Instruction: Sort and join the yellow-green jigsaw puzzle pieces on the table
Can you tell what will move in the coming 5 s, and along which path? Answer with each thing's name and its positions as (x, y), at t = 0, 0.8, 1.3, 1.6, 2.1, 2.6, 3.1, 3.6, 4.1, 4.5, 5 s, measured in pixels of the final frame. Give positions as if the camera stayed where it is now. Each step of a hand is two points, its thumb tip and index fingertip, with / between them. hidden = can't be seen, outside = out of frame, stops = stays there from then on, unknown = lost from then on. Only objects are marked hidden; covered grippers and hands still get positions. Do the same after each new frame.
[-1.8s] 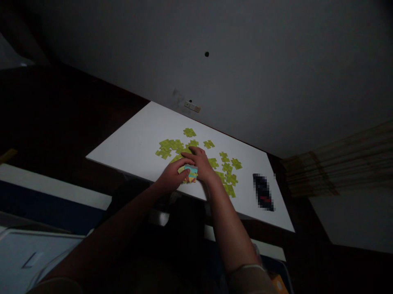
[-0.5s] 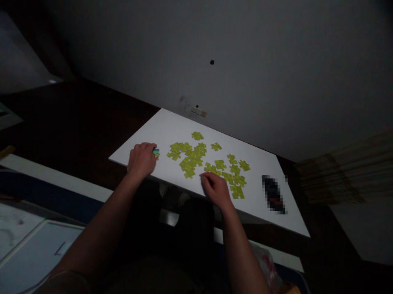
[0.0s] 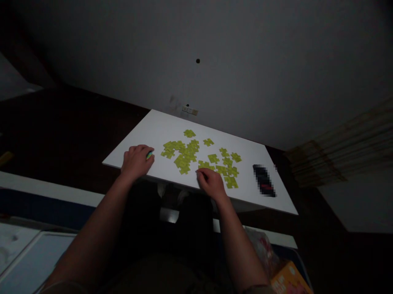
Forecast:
stack of jigsaw pieces with colorful faces: (149, 155) (149, 156) (149, 160) (148, 158) (145, 162) (144, 162) (147, 161) (157, 171) (181, 165) (181, 163) (183, 162)
yellow-green jigsaw piece: (213, 158) (213, 158) (213, 158) (212, 157) (210, 156) (153, 155) (148, 159) hidden hidden hidden hidden
left hand: (153, 155)/(154, 150) (153, 156)/(154, 152) (153, 159)/(155, 156) (153, 162)/(147, 148) (147, 167)/(142, 157) (147, 168)/(142, 158) (152, 175)/(150, 158) (153, 178)/(163, 172) (183, 164)/(181, 162) (184, 160)/(184, 160) (183, 162)/(185, 156)
right hand: (199, 174)/(196, 173) (227, 189)/(227, 181) (221, 177)/(221, 171) (210, 158)/(215, 155) (209, 160)/(211, 153) (156, 154)/(157, 147) (163, 162)/(162, 162) (186, 169)/(183, 168) (190, 166)/(188, 163) (204, 159)/(201, 159) (194, 163)/(198, 160)

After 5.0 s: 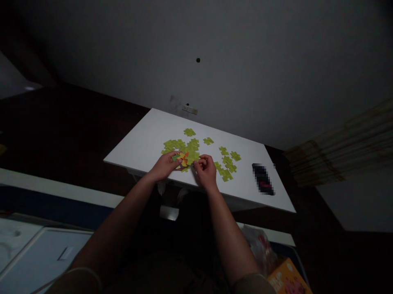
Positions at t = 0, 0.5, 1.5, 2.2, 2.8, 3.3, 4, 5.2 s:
left hand: (183, 160)/(185, 154) (179, 158)/(182, 151) (178, 153)/(177, 149) (180, 165)/(185, 156) (183, 164)/(185, 155) (183, 162)/(184, 155) (181, 155)/(183, 157) (183, 161)/(184, 157)
right hand: (194, 161)/(198, 158) (200, 160)/(199, 154) (187, 170)/(186, 171) (192, 162)/(192, 162) (191, 162)/(192, 160) (192, 162)/(193, 160) (191, 163)/(192, 161) (190, 164)/(191, 163)

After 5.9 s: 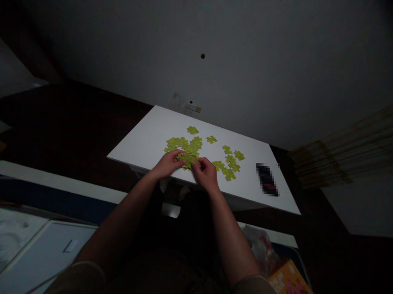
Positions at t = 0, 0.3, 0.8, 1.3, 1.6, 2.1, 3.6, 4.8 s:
stack of jigsaw pieces with colorful faces: (186, 158) (186, 159) (185, 160) (170, 150) (153, 147) (152, 150) (151, 148) (146, 147)
left hand: (187, 162)/(187, 155) (188, 165)/(188, 156) (188, 164)/(190, 159) (171, 154)/(173, 146) (151, 151)/(156, 145) (154, 154)/(155, 147) (154, 148)/(154, 144) (187, 161)/(184, 156)

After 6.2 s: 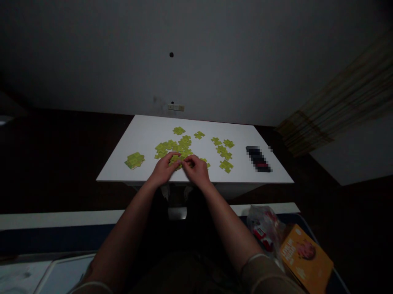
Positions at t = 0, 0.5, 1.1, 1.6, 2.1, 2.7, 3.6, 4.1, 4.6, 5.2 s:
yellow-green jigsaw piece: (185, 165) (185, 165) (176, 158) (174, 158) hidden hidden hidden hidden hidden hidden
yellow-green jigsaw piece: (227, 166) (227, 166) (227, 166) (227, 166) (225, 166) (177, 157) hidden hidden hidden hidden
yellow-green jigsaw piece: (226, 154) (226, 154) (226, 154) (226, 154) (226, 154) (226, 154) (227, 158) (227, 158) (223, 160) (217, 162)
left hand: (180, 161)/(181, 156) (174, 155)/(170, 152) (174, 159)/(171, 151) (179, 160)/(175, 151) (179, 160)/(175, 149) (170, 152)/(174, 151) (177, 161)/(177, 154) stops
right hand: (183, 161)/(184, 162) (187, 182)/(186, 171) (185, 163)/(180, 160) (183, 163)/(179, 158) (223, 170)/(228, 164) (178, 158)/(182, 157) (225, 160)/(228, 156) (231, 162)/(232, 154) (228, 161)/(228, 156) (230, 149)/(233, 147)

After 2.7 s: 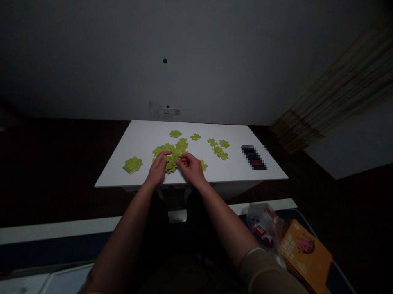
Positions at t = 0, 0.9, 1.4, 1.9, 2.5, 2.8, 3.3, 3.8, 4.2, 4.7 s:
yellow-green jigsaw piece: (223, 155) (223, 158) (223, 158) (219, 160) (214, 163) stops
yellow-green jigsaw piece: (224, 144) (224, 144) (224, 144) (224, 144) (224, 144) (224, 144) (196, 158) (175, 156) hidden hidden
yellow-green jigsaw piece: (212, 142) (212, 142) (212, 142) (212, 142) (212, 142) (212, 142) (212, 142) (212, 142) (212, 142) (203, 142)
left hand: (167, 155)/(171, 154) (175, 163)/(174, 157) stops
right hand: (176, 160)/(179, 159) (222, 160)/(224, 157) (227, 161)/(228, 154) (224, 160)/(224, 156) (226, 150)/(229, 147) (223, 146)/(228, 144) (201, 157)/(203, 153) (179, 158)/(179, 150) (214, 147)/(216, 146) (207, 145)/(209, 143)

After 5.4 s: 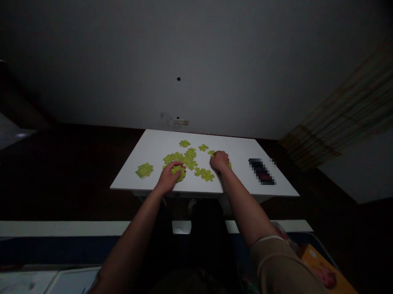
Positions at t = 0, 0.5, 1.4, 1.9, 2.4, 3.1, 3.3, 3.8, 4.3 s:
yellow-green jigsaw piece: (212, 154) (201, 158) hidden hidden hidden hidden hidden hidden hidden
yellow-green jigsaw piece: (203, 148) (203, 148) (203, 148) (200, 150) (178, 163) hidden hidden hidden hidden
yellow-green jigsaw piece: (185, 144) (185, 144) (185, 144) (185, 144) (185, 144) (186, 144) (193, 142) (177, 168) hidden
right hand: (212, 157)/(215, 155) (204, 159)/(202, 155) (201, 151)/(202, 145) (202, 154)/(202, 148) (181, 169)/(182, 165) (187, 147)/(190, 145) (196, 142)/(198, 143) (179, 172)/(180, 171) (202, 176)/(199, 171)

